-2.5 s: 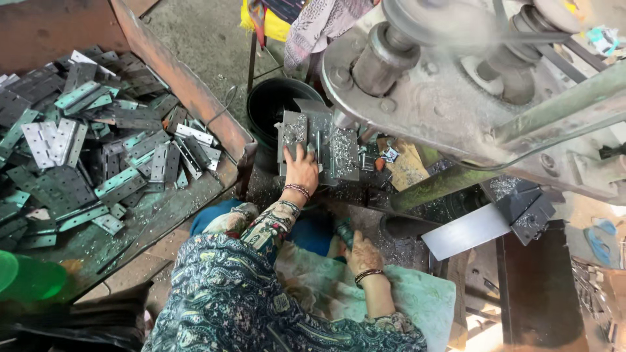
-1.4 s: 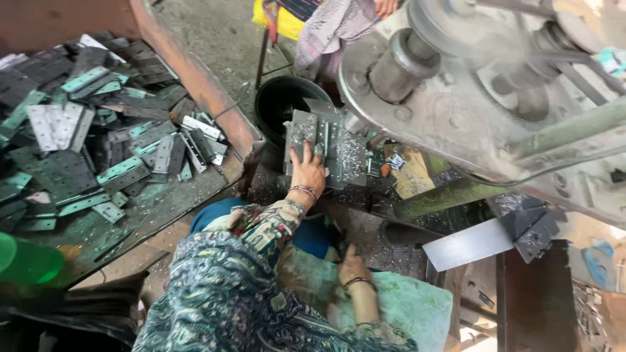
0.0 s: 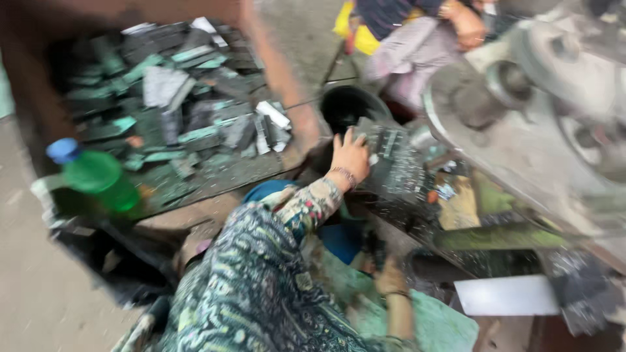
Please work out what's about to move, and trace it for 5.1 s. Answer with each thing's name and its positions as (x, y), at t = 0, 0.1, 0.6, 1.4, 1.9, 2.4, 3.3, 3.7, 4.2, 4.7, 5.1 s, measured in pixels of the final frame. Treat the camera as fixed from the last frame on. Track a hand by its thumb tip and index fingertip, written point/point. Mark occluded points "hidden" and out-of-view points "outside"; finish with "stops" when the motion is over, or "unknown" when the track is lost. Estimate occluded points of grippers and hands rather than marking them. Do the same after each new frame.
drill press lever with dark wrapped grip: (376, 250) (388, 245) (393, 244) (392, 247) (387, 246) (386, 247) (384, 252) (383, 251) (380, 242) hidden hidden
steel butt hinge: (201, 139) (201, 139) (200, 140) (204, 151) (354, 147) (383, 180) (385, 177) (383, 174) (382, 174) (381, 175) (379, 179)
left hand: (369, 159)/(367, 145) (347, 148)/(345, 136) (219, 159)/(214, 147) (219, 162)/(201, 136) (335, 159)/(348, 146) (362, 197)/(378, 191) (375, 199)/(374, 189) (376, 199)/(375, 190) (369, 200)/(372, 192) (363, 201)/(370, 182) (358, 203)/(362, 187)
right hand: (374, 269)/(389, 255) (390, 267)/(403, 246) (398, 256)/(406, 244) (398, 256)/(406, 249) (388, 251)/(398, 245) (386, 253)/(395, 246) (381, 265)/(396, 249) (381, 265)/(396, 250) (372, 247)/(390, 225) (369, 229)/(381, 196) (366, 235)/(381, 197)

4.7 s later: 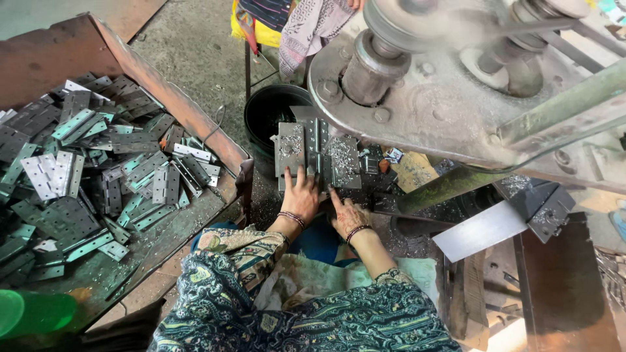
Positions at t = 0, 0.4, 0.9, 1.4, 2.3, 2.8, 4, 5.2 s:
drill press lever with dark wrapped grip: hidden hidden hidden (343, 239) (345, 244) (343, 244) (354, 238) (358, 246)
steel butt hinge: (317, 134) (317, 134) (317, 134) (316, 128) (317, 116) hidden hidden hidden
steel butt hinge: (319, 168) (318, 175) (319, 170) (317, 163) (320, 151) (319, 141) (319, 163) (331, 174)
left hand: (317, 197)/(316, 176) (312, 202)/(311, 184) (315, 197)/(312, 184) (315, 188)/(308, 180) (316, 177)/(314, 166) (317, 173)/(314, 162) (321, 192)/(313, 186) (309, 177)/(311, 170)
right hand: (333, 222)/(332, 185) (332, 229)/(332, 187) (332, 227)/(336, 184) (341, 259)/(355, 237) (355, 262)/(358, 240) (350, 262)/(354, 240) (356, 253)/(359, 225) (358, 207)/(364, 189)

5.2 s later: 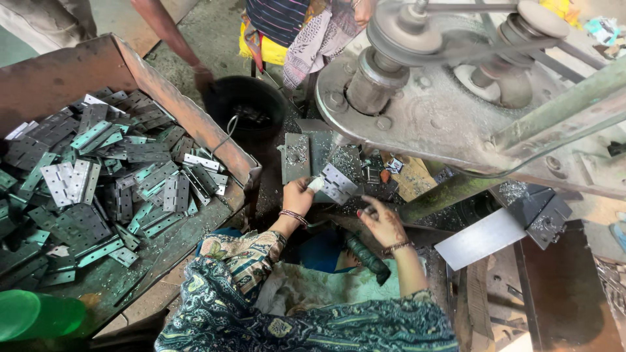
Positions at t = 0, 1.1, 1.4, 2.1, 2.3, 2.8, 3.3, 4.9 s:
drill press lever with dark wrapped grip: (364, 254) (364, 254) (355, 244) (355, 248) (346, 251) (347, 253) (347, 251) (355, 236)
steel butt hinge: (335, 184) (324, 181) (322, 171) (322, 166) (323, 161) (322, 156) (325, 147) (316, 143)
left hand: (313, 187)/(315, 180) (323, 211)/(320, 192) (323, 198)/(318, 191) (320, 186)/(315, 180) (319, 187)/(316, 180) (320, 176)/(316, 173) (319, 178)/(321, 165) (327, 261)/(335, 250)
right hand: (361, 216)/(366, 199) (335, 212)/(329, 189) (354, 255)/(362, 229) (360, 268)/(370, 251) (348, 271)/(359, 250) (351, 272)/(360, 242) (351, 272)/(360, 244) unknown

